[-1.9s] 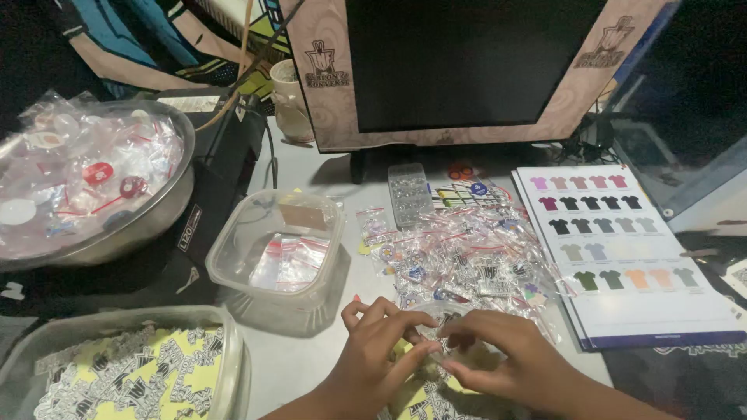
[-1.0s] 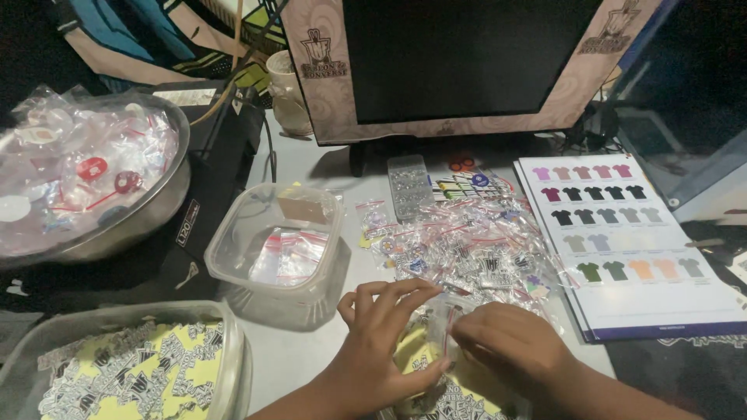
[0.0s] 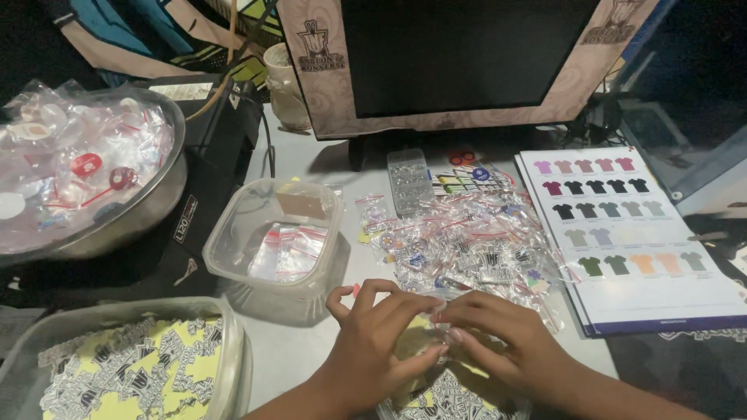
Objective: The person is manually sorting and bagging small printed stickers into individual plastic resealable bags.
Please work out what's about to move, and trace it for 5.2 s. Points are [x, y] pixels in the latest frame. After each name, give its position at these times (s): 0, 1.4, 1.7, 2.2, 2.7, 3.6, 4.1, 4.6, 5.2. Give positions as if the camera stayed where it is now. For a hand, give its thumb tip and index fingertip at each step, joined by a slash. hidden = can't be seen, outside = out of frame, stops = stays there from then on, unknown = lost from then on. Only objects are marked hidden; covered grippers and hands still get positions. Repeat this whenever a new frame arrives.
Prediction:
small clear zip bag with red seal: [430, 328] [421, 311] [418, 314] [421, 316] [425, 320] [434, 336] [432, 336] [418, 316] [416, 313]
black-and-white logo sticker: hidden [461, 316] [459, 291] [448, 310] [442, 319] [440, 335] [427, 328] [412, 320] [411, 314]
left hand: [443, 346]/[438, 308] [440, 334]/[429, 292] [441, 338]/[430, 294] [442, 341]/[431, 298] [444, 344]/[439, 294] [454, 349]/[450, 310] [459, 361]/[454, 313] [447, 342]/[429, 300] [445, 339]/[428, 296]
right hand: [454, 335]/[436, 321] [460, 316]/[459, 316] [472, 294]/[461, 267] [453, 326]/[460, 320] [456, 323]/[454, 317] [448, 329]/[435, 317] [451, 340]/[471, 336] [464, 324]/[467, 317] [464, 311]/[462, 316]

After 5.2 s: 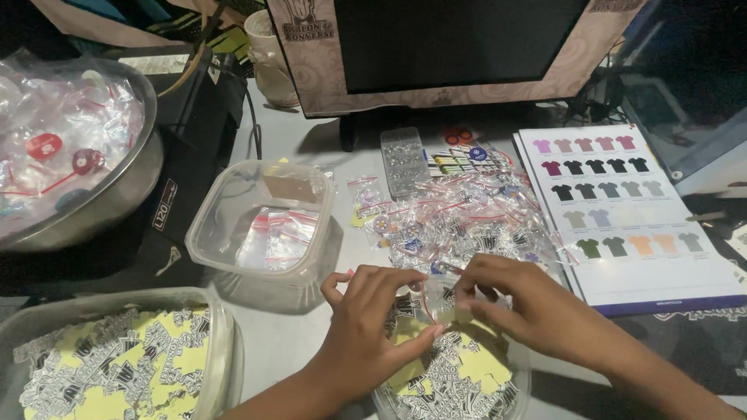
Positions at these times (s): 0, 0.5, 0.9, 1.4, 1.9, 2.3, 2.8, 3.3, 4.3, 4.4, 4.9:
small clear zip bag with red seal: [411, 303] [411, 303] [412, 302] [420, 306] [426, 315] [429, 320] [425, 317] [429, 318] [433, 326] [434, 323] [441, 330]
black-and-white logo sticker: [451, 295] [455, 283] [454, 298] [462, 307] [455, 305] [444, 314] [438, 313] [437, 313] [433, 327] [433, 325] hidden
left hand: [441, 330]/[423, 285] [438, 328]/[424, 284] [438, 328]/[424, 284] [436, 324]/[428, 288] [444, 336]/[436, 296] [452, 340]/[431, 298] [451, 337]/[428, 300] [451, 338]/[431, 296] [454, 343]/[436, 306] [453, 339]/[437, 306] [461, 349]/[446, 312]
right hand: [461, 300]/[458, 304] [460, 292]/[461, 254] [458, 287]/[446, 288] [451, 314]/[455, 303] [447, 315]/[435, 292] [430, 320]/[447, 318] [436, 309]/[439, 313] [438, 309]/[440, 313] [432, 328]/[430, 326] [431, 325]/[444, 327] [429, 335]/[462, 328]

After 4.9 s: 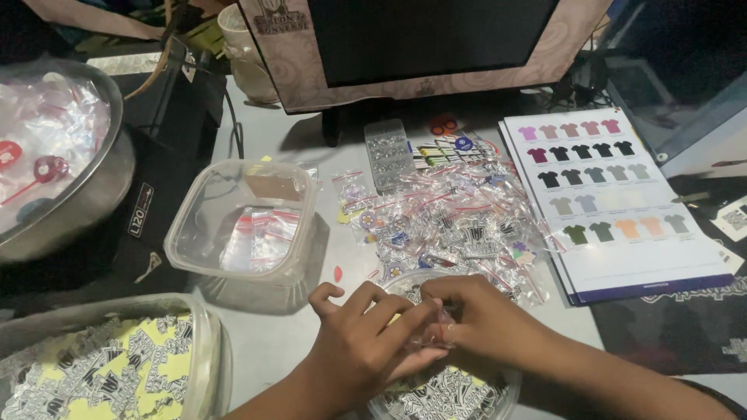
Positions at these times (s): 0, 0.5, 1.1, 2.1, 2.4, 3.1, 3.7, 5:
small clear zip bag with red seal: [427, 327] [408, 309] [403, 304] [414, 312] [415, 317] [405, 318] [418, 324] [410, 296]
black-and-white logo sticker: hidden hidden [458, 264] [428, 296] [421, 310] [415, 314] hidden hidden
left hand: [447, 345]/[429, 309] [435, 332]/[415, 286] [429, 328]/[413, 281] [438, 333]/[411, 292] [439, 335]/[415, 295] [435, 331]/[417, 287] [441, 343]/[428, 298] [394, 294]/[395, 269]
right hand: [416, 331]/[449, 323] [483, 389]/[482, 351] [461, 266]/[467, 265] [432, 303]/[434, 289] [431, 311]/[424, 312] [430, 301]/[413, 300] [421, 327]/[448, 314] [437, 278]/[429, 280]

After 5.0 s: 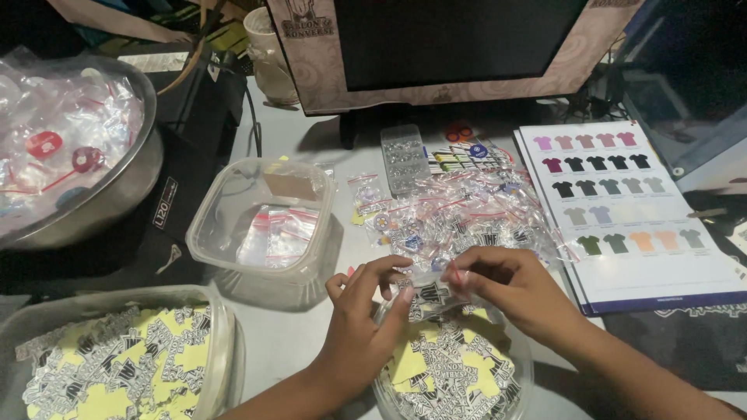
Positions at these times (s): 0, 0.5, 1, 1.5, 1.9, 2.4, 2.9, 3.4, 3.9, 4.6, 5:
small clear zip bag with red seal: [430, 295] [433, 287] [484, 218] [480, 214] stops
small clear zip bag with red seal: hidden hidden hidden hidden hidden hidden hidden [279, 248] [300, 241] [450, 297] [334, 261]
left hand: [410, 294]/[411, 270] [412, 294]/[402, 267] [404, 295]/[400, 272] [413, 304]/[416, 278] [358, 323]/[349, 302] [272, 221]/[270, 213] [287, 237]/[269, 241] [301, 220]/[306, 244] [300, 224]/[288, 231] [436, 275]/[440, 269] [335, 262]/[327, 262]
right hand: [452, 280]/[443, 283] [454, 277]/[456, 268] [498, 205]/[495, 198] [497, 212]/[496, 204] [522, 202]/[513, 195] [511, 213]/[500, 208] [507, 217]/[497, 213] [506, 219]/[497, 216] [504, 220]/[494, 215] [470, 280]/[465, 276] [485, 257]/[482, 253]

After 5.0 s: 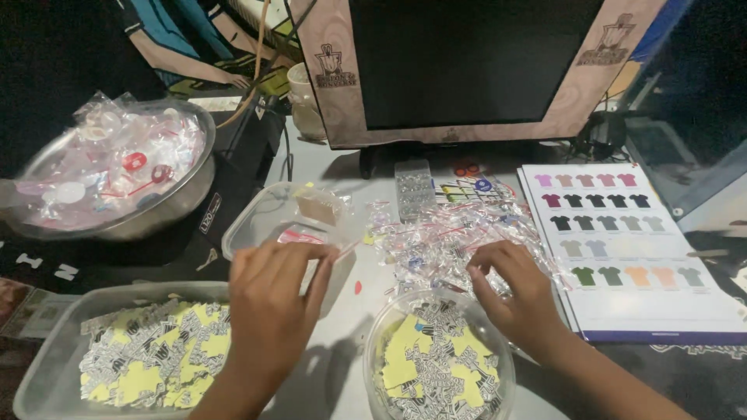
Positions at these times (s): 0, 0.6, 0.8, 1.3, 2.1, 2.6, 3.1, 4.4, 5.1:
small clear zip bag with red seal: hidden hidden hidden [297, 252] [425, 303] [423, 299] [420, 301] [422, 308] [416, 308]
left hand: [336, 260]/[330, 259] [257, 247]/[278, 224] [295, 233]/[297, 206] [282, 252]/[286, 256] [417, 305]/[415, 288] [436, 327]/[426, 272] [426, 320]/[420, 278] [434, 333]/[420, 285] [424, 315]/[411, 291]
right hand: [471, 273]/[470, 271] [469, 275]/[472, 267] [471, 274]/[474, 264] [468, 276]/[470, 267] [449, 313]/[443, 298] [435, 305]/[445, 310] [438, 304]/[440, 298] [441, 309]/[436, 305] [435, 319]/[428, 305]

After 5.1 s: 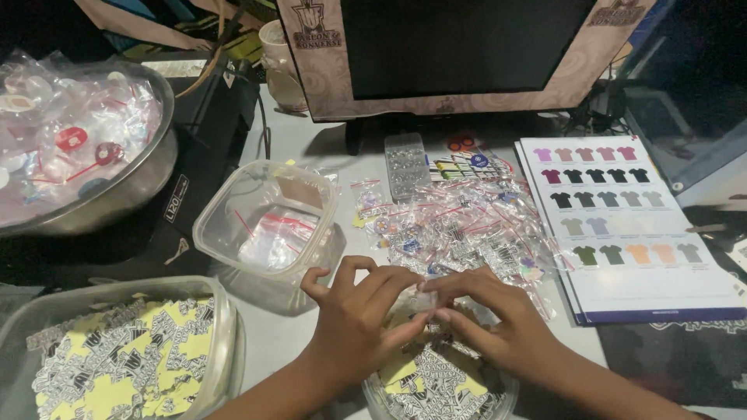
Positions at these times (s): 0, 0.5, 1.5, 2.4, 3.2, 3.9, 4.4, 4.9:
small clear zip bag with red seal: [419, 302] [408, 293] [406, 292] [412, 295] [426, 309] [427, 306] [424, 302] [417, 295]
black-and-white logo sticker: hidden hidden [451, 308] [444, 302] [449, 308] [433, 308] [422, 305] [414, 299]
left hand: [428, 309]/[413, 284] [429, 313]/[415, 276] [425, 311]/[409, 275] [424, 312]/[419, 275] [441, 324]/[430, 292] [435, 320]/[425, 284] [431, 314]/[417, 279] [427, 316]/[414, 271]
right hand: [440, 314]/[432, 298] [453, 354]/[455, 320] [451, 286]/[449, 294] [454, 300]/[459, 299] [445, 314]/[438, 308] [442, 318]/[453, 309] [454, 307]/[427, 295] [457, 297]/[466, 299]

